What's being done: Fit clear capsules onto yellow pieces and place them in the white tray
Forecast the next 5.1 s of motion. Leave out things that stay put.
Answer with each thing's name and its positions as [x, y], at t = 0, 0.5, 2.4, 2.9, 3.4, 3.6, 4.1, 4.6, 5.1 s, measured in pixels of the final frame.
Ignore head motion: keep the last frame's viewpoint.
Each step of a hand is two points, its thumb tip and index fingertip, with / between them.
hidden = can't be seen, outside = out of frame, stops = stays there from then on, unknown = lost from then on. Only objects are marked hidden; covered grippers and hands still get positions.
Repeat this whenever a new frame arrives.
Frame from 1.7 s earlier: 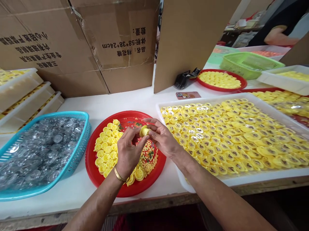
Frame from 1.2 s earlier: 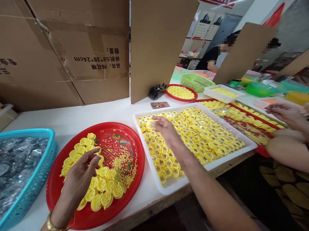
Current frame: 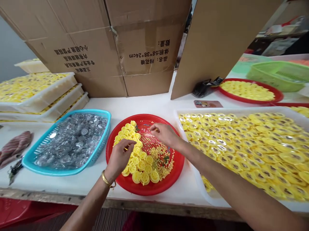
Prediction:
yellow plastic piece: [133, 124] [133, 123] [161, 134] [163, 134] [163, 132] [161, 136] [158, 138] [156, 140] [155, 142]
left hand: [132, 143]/[135, 143] [85, 134]/[89, 134] [159, 146]/[157, 149] unknown
right hand: [153, 130]/[150, 130] [135, 124]/[132, 123] [169, 137]/[169, 137] [168, 139]/[168, 136] [169, 139]/[169, 140] [165, 136]/[165, 138] [163, 139]/[163, 140] [161, 142]/[162, 142] [159, 143]/[162, 144]

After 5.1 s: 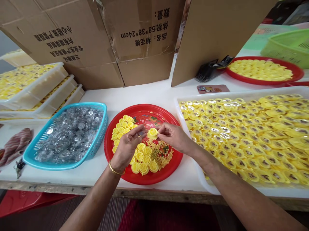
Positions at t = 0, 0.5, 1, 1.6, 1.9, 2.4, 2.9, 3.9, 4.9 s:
clear capsule cap: [143, 135] [139, 133] [135, 132] [140, 133] [143, 134] [153, 133] [154, 132] [155, 130] [157, 129]
left hand: [146, 136]/[145, 125] [138, 130]/[141, 130] [138, 133]/[138, 133] [138, 134]/[142, 129] [140, 136]/[146, 131] [151, 132]/[153, 128] [153, 130]/[154, 128] [154, 127]/[155, 126] [157, 126]/[158, 126]

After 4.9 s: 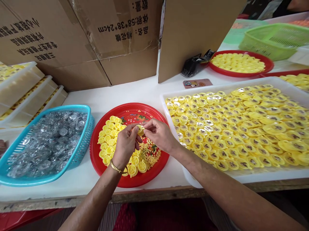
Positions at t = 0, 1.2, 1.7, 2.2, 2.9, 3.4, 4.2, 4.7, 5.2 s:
yellow plastic piece: [141, 130] [150, 136] [206, 109] hidden hidden hidden hidden hidden hidden
clear capsule cap: [141, 129] [150, 135] hidden hidden hidden hidden hidden hidden hidden
yellow plastic piece: hidden hidden hidden hidden hidden [141, 131] [144, 134] [143, 137] [142, 137]
clear capsule cap: hidden hidden hidden hidden hidden [72, 135] [110, 138] [133, 140] [137, 137]
left hand: [141, 125]/[143, 126] [155, 140]/[152, 136] [146, 141]/[144, 135] [99, 133]/[103, 129] [75, 140]/[79, 140] [73, 137]/[78, 129] [131, 136]/[130, 136] [131, 138]/[133, 137] [136, 136]/[137, 133]
right hand: [143, 129]/[144, 129] [154, 136]/[150, 128] [205, 106]/[207, 105] [202, 99]/[202, 98] [124, 129]/[119, 128] [143, 132]/[139, 127] [146, 135]/[139, 129] [143, 141]/[140, 133] [142, 144]/[136, 131]

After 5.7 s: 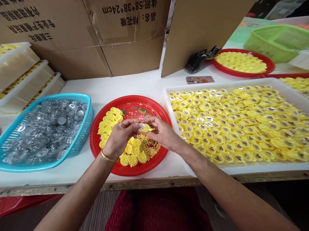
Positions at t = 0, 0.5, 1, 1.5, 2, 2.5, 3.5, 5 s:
yellow plastic piece: [145, 128] [146, 129] [147, 128] [146, 128] [145, 128] [156, 132] hidden hidden
clear capsule cap: [143, 127] [145, 127] [147, 127] [149, 128] [152, 129] [156, 131] hidden hidden
left hand: [140, 123]/[140, 122] [146, 125]/[145, 123] [148, 126]/[147, 121] [150, 126]/[146, 122] [152, 130]/[148, 123] [163, 136]/[156, 133] [142, 134]/[142, 130] [146, 137]/[145, 137]
right hand: [146, 133]/[145, 124] [145, 133]/[143, 124] [146, 131]/[144, 122] [147, 127]/[146, 118] [148, 128]/[149, 118] [156, 134]/[154, 130] [199, 107]/[207, 109] [156, 123]/[156, 125]

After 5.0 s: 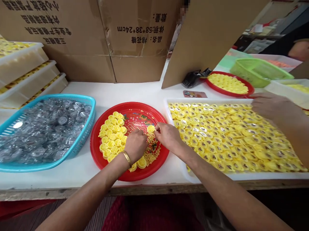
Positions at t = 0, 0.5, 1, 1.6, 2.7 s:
left hand: [147, 142]/[146, 142] [152, 133]/[151, 132] [151, 133]/[152, 135] stops

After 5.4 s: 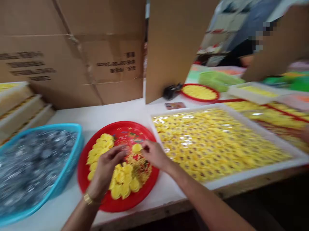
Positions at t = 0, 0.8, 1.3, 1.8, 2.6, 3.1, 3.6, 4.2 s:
clear capsule cap: hidden [124, 152] [126, 152] [128, 146] [130, 152] [131, 149] [134, 147] [135, 146]
left hand: [126, 150]/[126, 146] [123, 151]/[124, 150] [124, 149]/[124, 150] [131, 149]/[127, 144] [132, 150]/[131, 149] [130, 148]/[129, 148] [133, 147]/[131, 143] [135, 146]/[133, 142]
right hand: [139, 150]/[139, 152] [138, 151]/[138, 153] [139, 151]/[139, 153] [139, 151]/[139, 152] [134, 151]/[138, 150] [138, 148]/[139, 146] stops

